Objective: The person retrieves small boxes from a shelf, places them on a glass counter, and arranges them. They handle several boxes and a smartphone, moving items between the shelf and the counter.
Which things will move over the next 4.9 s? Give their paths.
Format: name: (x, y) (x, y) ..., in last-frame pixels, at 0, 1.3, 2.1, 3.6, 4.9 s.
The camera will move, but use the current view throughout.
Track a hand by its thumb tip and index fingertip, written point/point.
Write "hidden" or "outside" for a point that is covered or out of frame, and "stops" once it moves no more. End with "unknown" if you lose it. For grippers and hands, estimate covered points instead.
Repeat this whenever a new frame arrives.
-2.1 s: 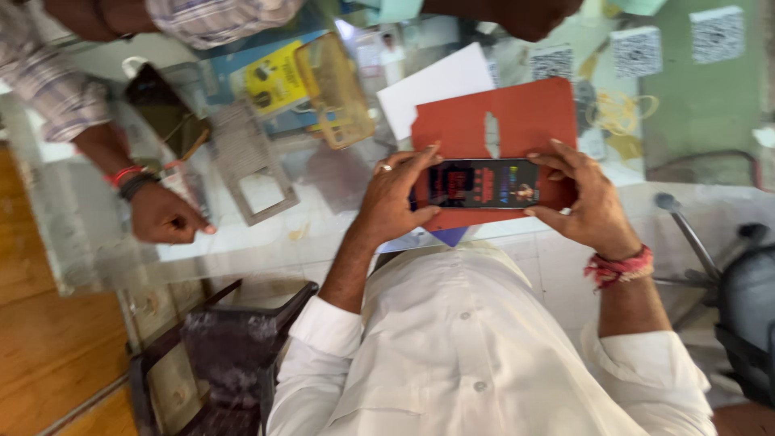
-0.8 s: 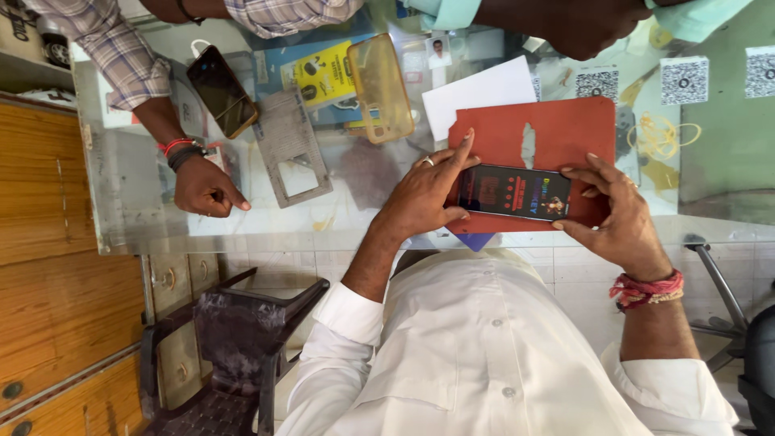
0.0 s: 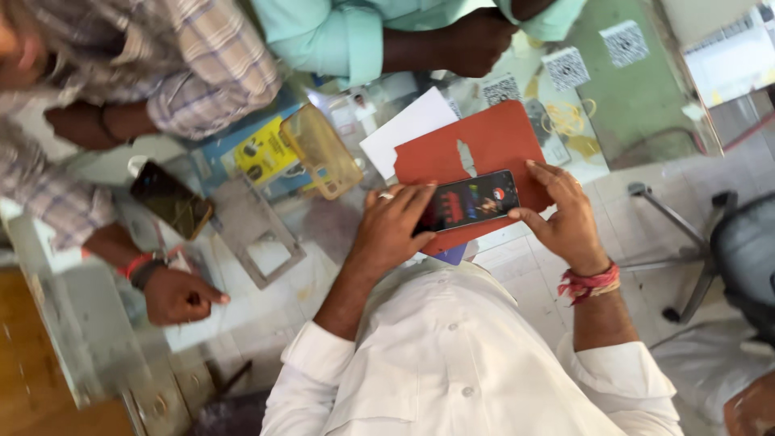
black card with colorful print: (466, 202) (404, 204) (380, 204) (390, 238) (446, 213)
clear film with printed logo: hidden (464, 202) (428, 208) (349, 223) (354, 216)
left hand: (432, 238)/(430, 183) (392, 242)/(407, 207) (366, 248)/(390, 205) (354, 246)/(353, 225) (425, 241)/(393, 180)
right hand: (507, 213)/(530, 161) (515, 190)/(521, 191) (392, 237)/(401, 231) (394, 241)/(389, 222) (442, 207)/(450, 197)

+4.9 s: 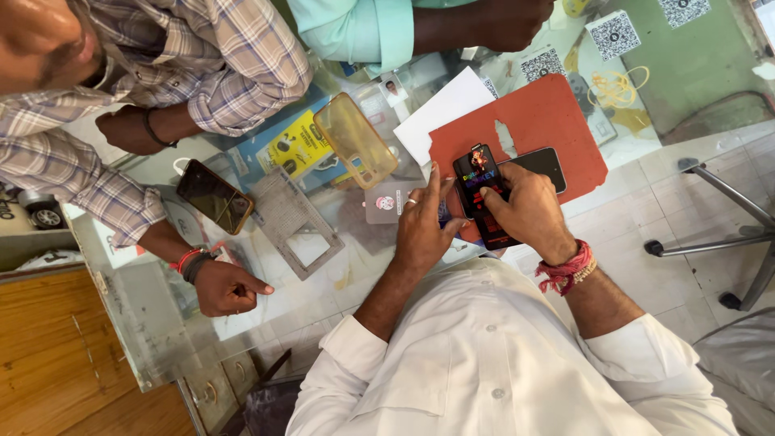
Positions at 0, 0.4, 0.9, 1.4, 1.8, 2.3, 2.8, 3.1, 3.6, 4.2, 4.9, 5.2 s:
black card with colorful print: (486, 196) (523, 187) (651, 172) (439, 234) (433, 243) (357, 247) (338, 241) stops
clear film with printed logo: (394, 202) (394, 202) (409, 202) stops
left hand: (466, 225)/(432, 163) (470, 224)/(435, 162) (463, 211)/(462, 200) (430, 270)/(411, 208) (413, 274)/(399, 219) (380, 290)/(343, 238) (298, 265)/(233, 233) (437, 235)/(422, 179) (496, 217)/(499, 159) (488, 222)/(483, 170) stops
right hand: (484, 189)/(493, 178) (520, 184)/(533, 176) (647, 172)/(659, 183) (482, 217)/(475, 218) (485, 233)/(473, 233) (401, 229)/(397, 236) (384, 233)/(386, 210) (557, 188)/(577, 152) (566, 202)/(588, 117) (567, 199)/(581, 109) stops

